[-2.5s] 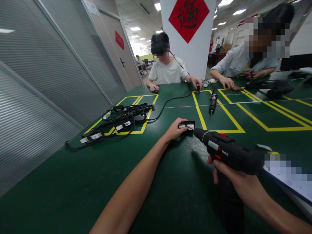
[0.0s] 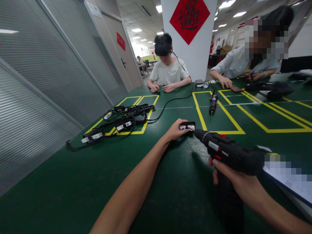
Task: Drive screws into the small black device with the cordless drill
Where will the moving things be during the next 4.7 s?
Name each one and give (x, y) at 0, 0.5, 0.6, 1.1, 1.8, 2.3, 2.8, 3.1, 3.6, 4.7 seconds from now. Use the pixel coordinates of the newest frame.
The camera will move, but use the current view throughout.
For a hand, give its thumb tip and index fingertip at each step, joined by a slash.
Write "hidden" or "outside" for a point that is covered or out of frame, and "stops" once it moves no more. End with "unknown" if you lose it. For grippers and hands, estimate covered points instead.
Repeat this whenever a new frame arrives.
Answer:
right hand: (215, 160)/(210, 163) (215, 159)/(210, 158) (215, 160)/(210, 157) (215, 159)/(211, 165) (215, 160)/(209, 156) (215, 160)/(210, 165) (215, 160)/(210, 163) (214, 161)/(210, 165) stops

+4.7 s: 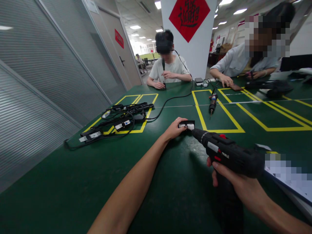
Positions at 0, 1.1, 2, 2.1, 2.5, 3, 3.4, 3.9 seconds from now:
right hand: (215, 160)/(211, 165) (214, 167)/(211, 169) (213, 164)/(209, 165) stops

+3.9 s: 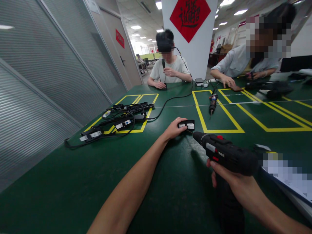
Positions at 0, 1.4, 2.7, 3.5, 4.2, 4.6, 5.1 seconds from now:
right hand: (212, 161)/(207, 166) (212, 162)/(210, 177) (213, 161)/(208, 165) (213, 160)/(209, 165) (213, 160)/(208, 164) (211, 160)/(207, 160) (213, 161)/(208, 165)

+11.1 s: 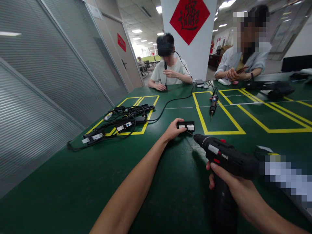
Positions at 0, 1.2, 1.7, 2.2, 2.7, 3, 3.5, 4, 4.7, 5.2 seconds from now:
black cordless drill: (226, 165) (226, 164) (224, 166) (224, 163) (216, 159) (217, 164) stops
left hand: (186, 129)/(185, 121) (186, 129)/(184, 122) (186, 129)/(185, 122) (185, 128)/(185, 122) (187, 131)/(188, 124) (186, 131)/(188, 125) (188, 133)/(189, 125) (188, 133)/(189, 126) (180, 133)/(183, 124) (150, 146)/(159, 138)
right hand: (213, 163)/(208, 168) (214, 163)/(208, 166) (213, 162)/(206, 165) (223, 155)/(218, 155) (211, 169)/(206, 166) (208, 167)/(205, 167) (189, 150)/(192, 154) (200, 153)/(200, 149) (193, 138)/(193, 134) unknown

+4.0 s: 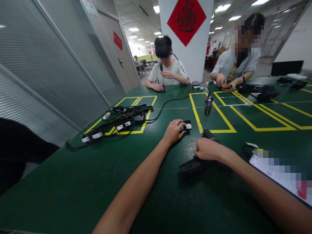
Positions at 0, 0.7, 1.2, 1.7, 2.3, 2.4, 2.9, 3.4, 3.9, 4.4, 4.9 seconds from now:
left hand: (185, 131)/(187, 125) (178, 131)/(181, 124) (149, 143)/(158, 136) (153, 145)/(156, 140) (154, 145)/(154, 144) (153, 145)/(154, 144) (153, 144)/(154, 145) (151, 142)/(152, 144) (152, 144)/(152, 144) (151, 142)/(150, 144) (152, 138)/(152, 135)
right hand: (196, 150)/(196, 147) (190, 136)/(189, 133) unknown

